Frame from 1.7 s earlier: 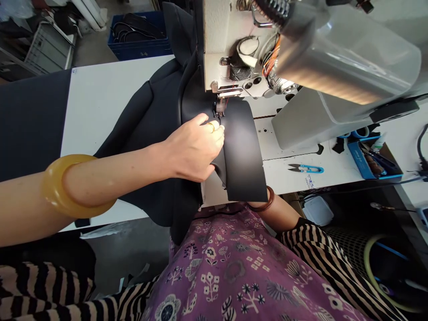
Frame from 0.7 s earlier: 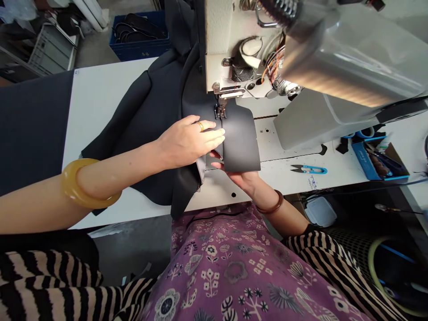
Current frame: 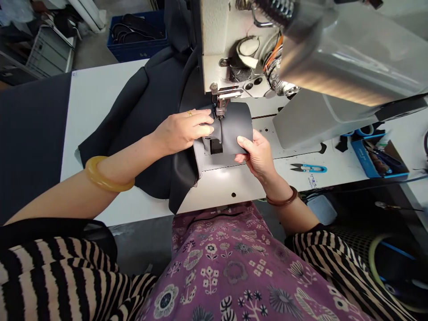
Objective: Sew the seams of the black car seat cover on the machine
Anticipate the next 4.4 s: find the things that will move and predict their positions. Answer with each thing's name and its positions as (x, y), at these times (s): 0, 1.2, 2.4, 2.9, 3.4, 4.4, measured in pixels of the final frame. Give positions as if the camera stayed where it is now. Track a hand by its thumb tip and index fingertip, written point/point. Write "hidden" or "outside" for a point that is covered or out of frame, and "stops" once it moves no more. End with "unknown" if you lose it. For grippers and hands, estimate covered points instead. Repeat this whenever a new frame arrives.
black car seat cover: (164, 107) (147, 98) (140, 140) (131, 141) (124, 133) (127, 142)
blue thread snips: (309, 168) (309, 168) (309, 168) (309, 168) (309, 168) (196, 66)
left hand: (197, 125)/(208, 135) (198, 111)/(209, 116) (183, 88)/(189, 91) (137, 31)/(143, 17) (156, 53)/(166, 59) (168, 75)/(166, 79)
right hand: (235, 137)/(239, 136) (233, 106)/(247, 111) unknown

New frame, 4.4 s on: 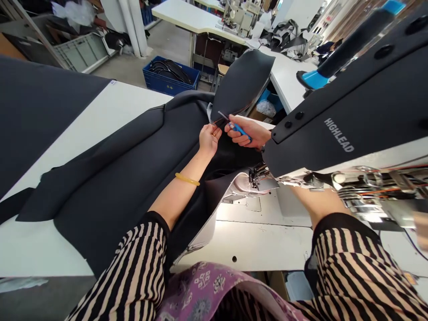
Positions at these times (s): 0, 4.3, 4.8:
black car seat cover: (144, 165) (166, 135) (166, 135)
blue thread snips: (236, 128) (297, 235) (297, 235)
right hand: (230, 126)/(229, 132) (170, 261)/(164, 240) (154, 255)/(160, 228)

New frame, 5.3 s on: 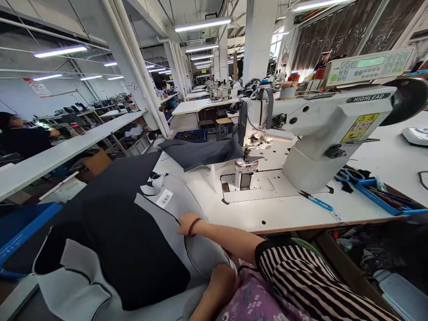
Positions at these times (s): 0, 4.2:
black seat cover with grey lining: (134, 250) (186, 204)
left hand: (237, 281)/(233, 281) (274, 241)/(264, 237)

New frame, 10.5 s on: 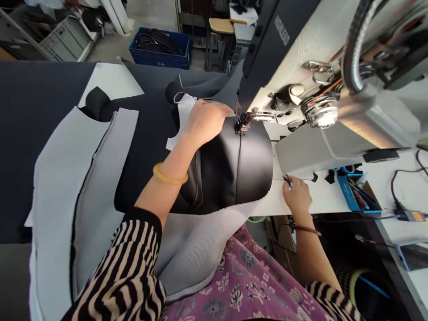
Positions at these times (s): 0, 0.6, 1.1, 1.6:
black car seat cover: (184, 85) (184, 85) (184, 85) (182, 62)
black seat cover with grey lining: (150, 178) (152, 164) (152, 166) (151, 167)
blue thread snips: (290, 183) (303, 176) (291, 153) (277, 129)
left hand: (225, 117)/(232, 120) (230, 113)/(238, 108) (232, 111)/(238, 107) (214, 111)/(217, 90)
right hand: (283, 182)/(285, 178) (300, 176)/(305, 180) unknown

